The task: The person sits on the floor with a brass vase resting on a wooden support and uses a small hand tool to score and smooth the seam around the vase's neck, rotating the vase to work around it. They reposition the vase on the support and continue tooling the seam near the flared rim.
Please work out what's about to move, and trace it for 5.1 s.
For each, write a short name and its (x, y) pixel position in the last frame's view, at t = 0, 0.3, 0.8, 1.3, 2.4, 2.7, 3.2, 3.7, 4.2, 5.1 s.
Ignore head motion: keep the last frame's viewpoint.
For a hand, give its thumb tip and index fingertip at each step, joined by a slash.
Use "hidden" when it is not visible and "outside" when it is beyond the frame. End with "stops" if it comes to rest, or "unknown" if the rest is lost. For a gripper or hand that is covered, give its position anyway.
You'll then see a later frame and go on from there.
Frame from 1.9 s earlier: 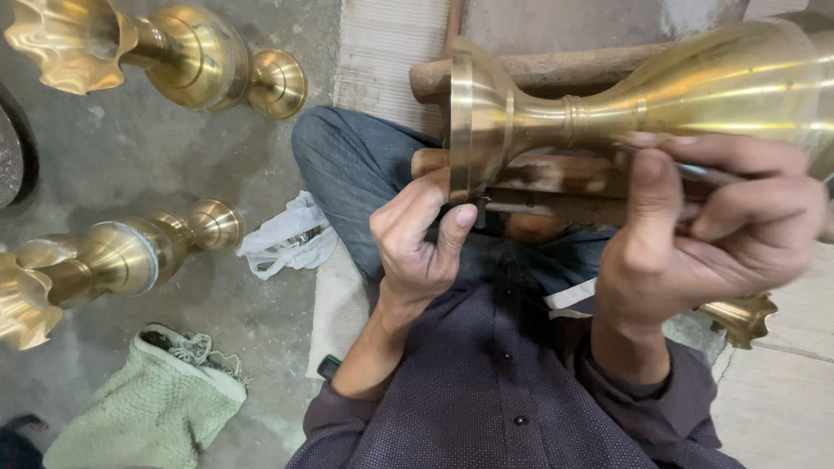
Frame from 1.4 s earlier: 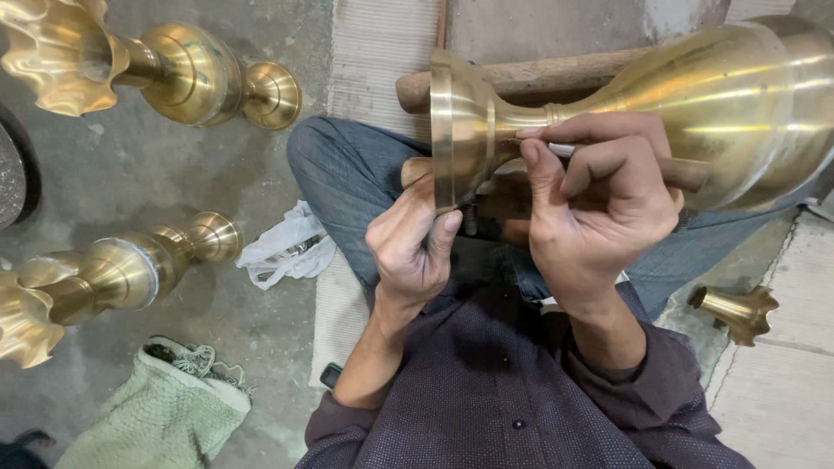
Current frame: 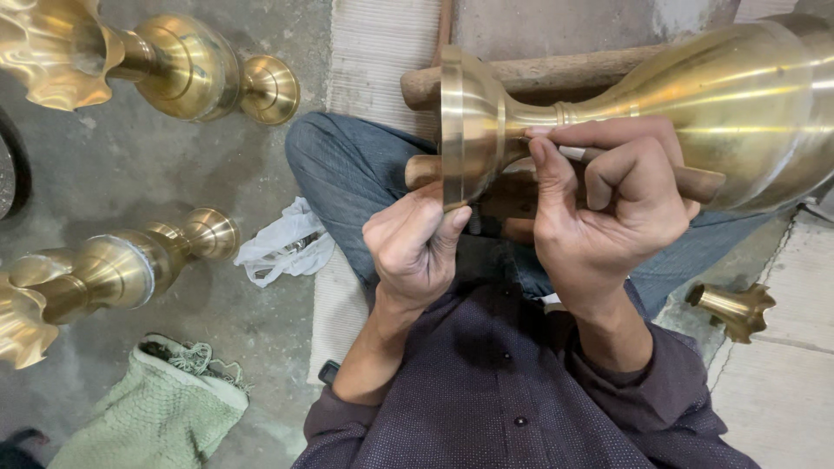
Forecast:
left hand: (473, 200)/(459, 200) (468, 197)/(452, 207) (473, 201)/(454, 185) (473, 195)/(449, 218) (472, 195)/(459, 199) (470, 178)/(455, 195) (471, 198)/(457, 196) (473, 189)/(454, 192) (472, 190)/(445, 218) (470, 198)/(456, 199)

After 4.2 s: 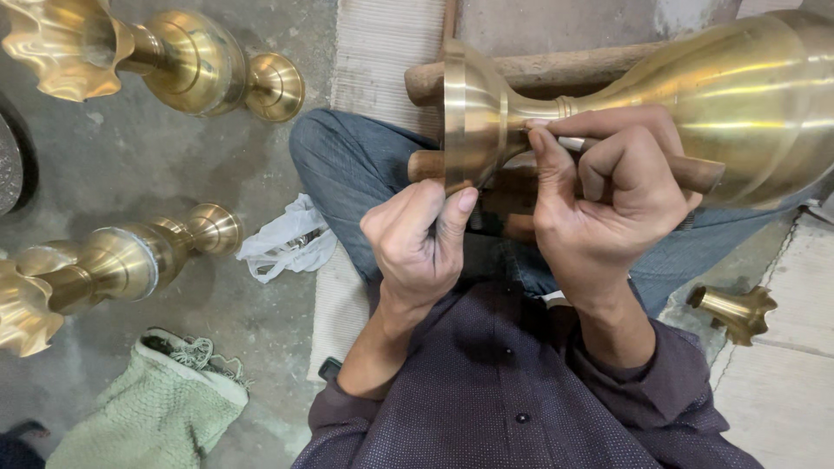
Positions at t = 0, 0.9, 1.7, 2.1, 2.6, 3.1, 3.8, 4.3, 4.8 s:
left hand: (473, 183)/(445, 212) (471, 192)/(457, 193) (470, 193)/(462, 179) (470, 174)/(460, 177) (472, 186)/(464, 176) (469, 171)/(459, 188) (471, 192)/(463, 186) (470, 155)/(460, 172) (472, 193)/(460, 194)

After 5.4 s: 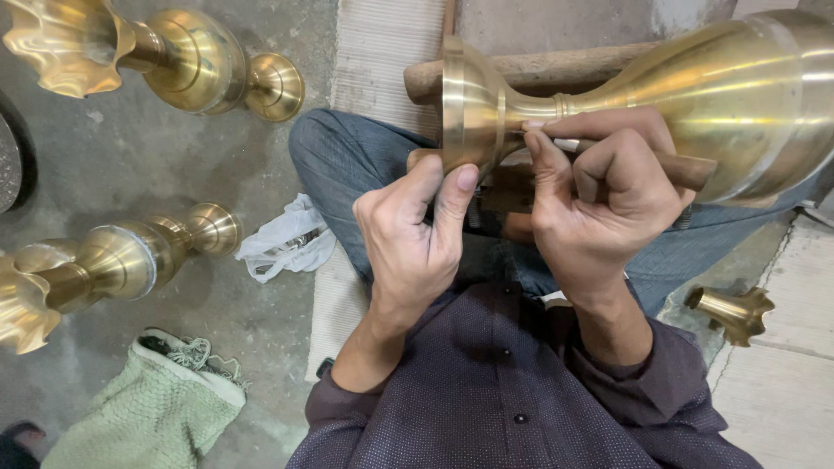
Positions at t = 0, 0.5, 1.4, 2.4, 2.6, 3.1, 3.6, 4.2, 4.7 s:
large brass vase without fluted top: (657, 99) (656, 99) (657, 99) (678, 110) (685, 112) (644, 111) (688, 55) (614, 19) (479, 100)
wooden-handled metal scraping tool: (579, 146) (578, 144) (578, 146) (737, 261) (732, 268) (734, 275) (744, 283) (749, 282) (732, 278)
left hand: (471, 164)/(452, 186) (465, 183)/(455, 188) (470, 178)/(443, 209) (474, 150)/(416, 89) (523, 136)/(491, 68) (534, 139)/(544, 92) (552, 139)/(541, 76) (570, 192)/(568, 142) (563, 199)/(563, 151)
right hand: (528, 130)/(580, 193) (530, 125)/(578, 192) (527, 128)/(580, 192) (685, 237)/(712, 291) (678, 247)/(708, 291) (685, 251)/(715, 297) (696, 259)/(725, 297) (704, 260)/(731, 294) (686, 262)/(708, 289)

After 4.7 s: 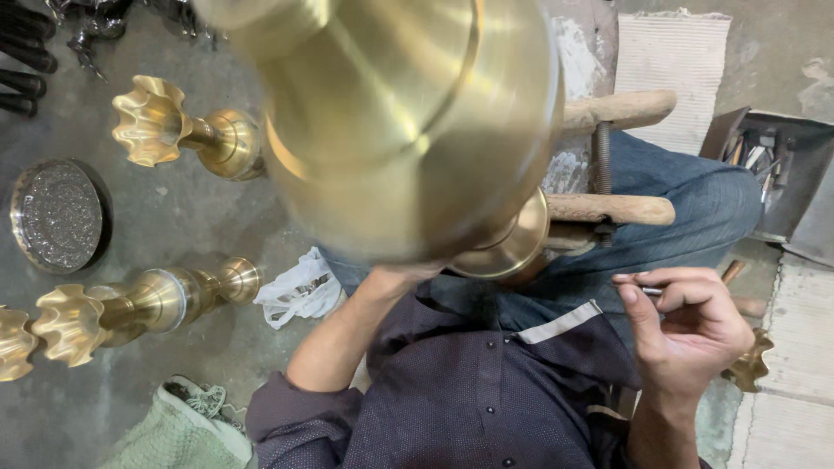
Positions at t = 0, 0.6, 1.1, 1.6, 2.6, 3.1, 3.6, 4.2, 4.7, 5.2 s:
large brass vase without fluted top: (417, 150) (427, 223) (458, 188) (459, 161) (463, 162) (465, 160) (466, 161) (471, 163) (473, 164) (479, 165)
wooden-handled metal scraping tool: (671, 294) (686, 280) (741, 238) (692, 204) (759, 136) (729, 130) (731, 140) (722, 141) (721, 145) (749, 167)
left hand: (491, 221)/(487, 184) (534, 216)/(517, 192) (528, 172)/(532, 151) (516, 144)/(529, 132) (372, 201)/(326, 125) (422, 238)/(359, 127) (425, 214)/(392, 132) (423, 217)/(393, 126) (426, 229)/(389, 127) (342, 141)/(359, 155)
right hand: (629, 283)/(653, 307) (645, 271)/(670, 291) (672, 218)/(713, 200) (615, 187)/(630, 189) (676, 153)/(721, 111) (657, 143)/(705, 96) (670, 149)/(700, 150) (667, 152)/(693, 164) (676, 176)/(702, 186) (682, 169)/(711, 161)

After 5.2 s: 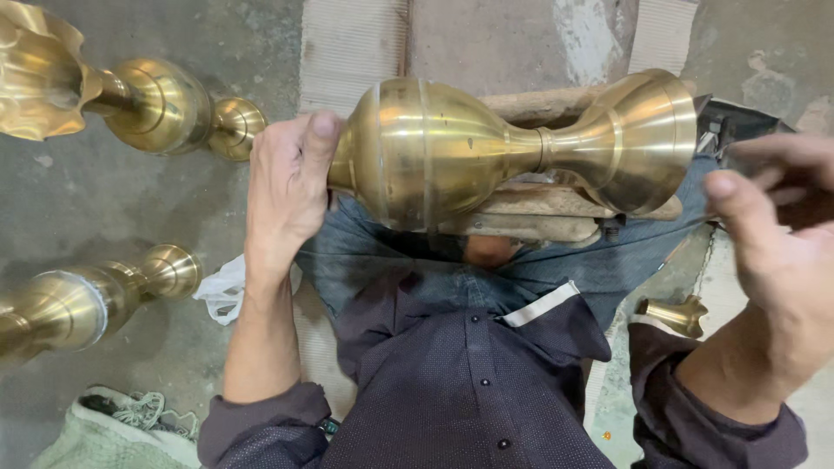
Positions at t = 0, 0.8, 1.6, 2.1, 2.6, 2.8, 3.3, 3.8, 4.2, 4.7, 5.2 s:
wooden-handled metal scraping tool: (769, 169) (719, 167) (779, 129) (772, 135) (766, 141) (764, 142) (760, 146) (760, 158) (756, 168) (757, 157) (754, 165)
left hand: (334, 120)/(339, 132) (344, 174)/(330, 121) (437, 236)/(404, 109) (425, 210)/(417, 127) (419, 207)/(415, 127) (418, 208)/(417, 126) (417, 202)/(415, 124) (418, 205)/(412, 120) (433, 201)/(416, 120) (552, 112)/(542, 126) (546, 110)/(543, 140)
right hand: (702, 168)/(727, 160) (667, 155)/(665, 202) (701, 147)/(774, 87) (707, 153)/(779, 107) (705, 164)/(755, 151) (705, 161)/(760, 145) (702, 169)/(755, 158) (695, 182)/(753, 173) (692, 182)/(748, 185) (692, 173)/(748, 179) (689, 177)/(740, 186)

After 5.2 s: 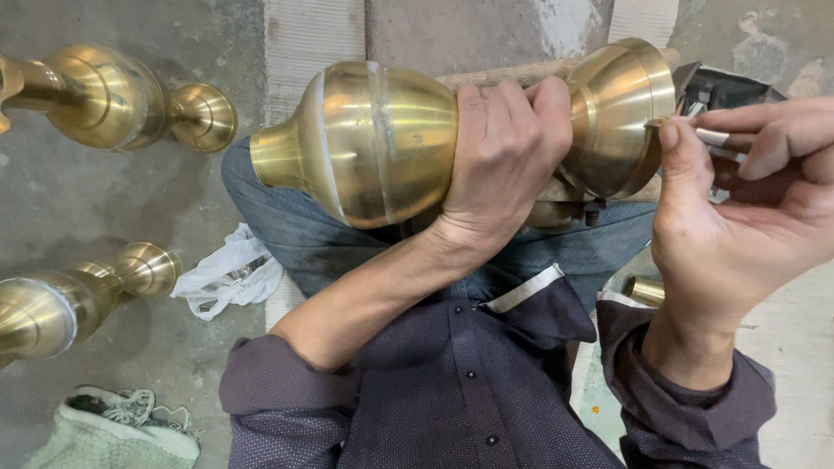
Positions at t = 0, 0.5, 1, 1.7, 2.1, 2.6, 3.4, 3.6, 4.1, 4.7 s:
wooden-handled metal scraping tool: (739, 142) (735, 149) (736, 146) (735, 145) (737, 147) (739, 151) (737, 157) stops
left hand: (521, 89)/(518, 121) (514, 108)/(516, 125) (540, 85)/(531, 110) (533, 92)/(532, 109) (541, 82)/(535, 97) (531, 80)/(529, 108) (531, 79)/(534, 114) (529, 84)/(534, 118) (541, 80)/(538, 93) (536, 77)/(536, 108)
right hand: (671, 157)/(724, 166) (672, 160)/(725, 176) (668, 161)/(721, 180) (671, 159)/(720, 174) (671, 160)/(722, 176) (673, 163)/(725, 176) (672, 166)/(726, 182) (671, 165)/(727, 181) (668, 165)/(728, 178) (673, 168)/(728, 188)

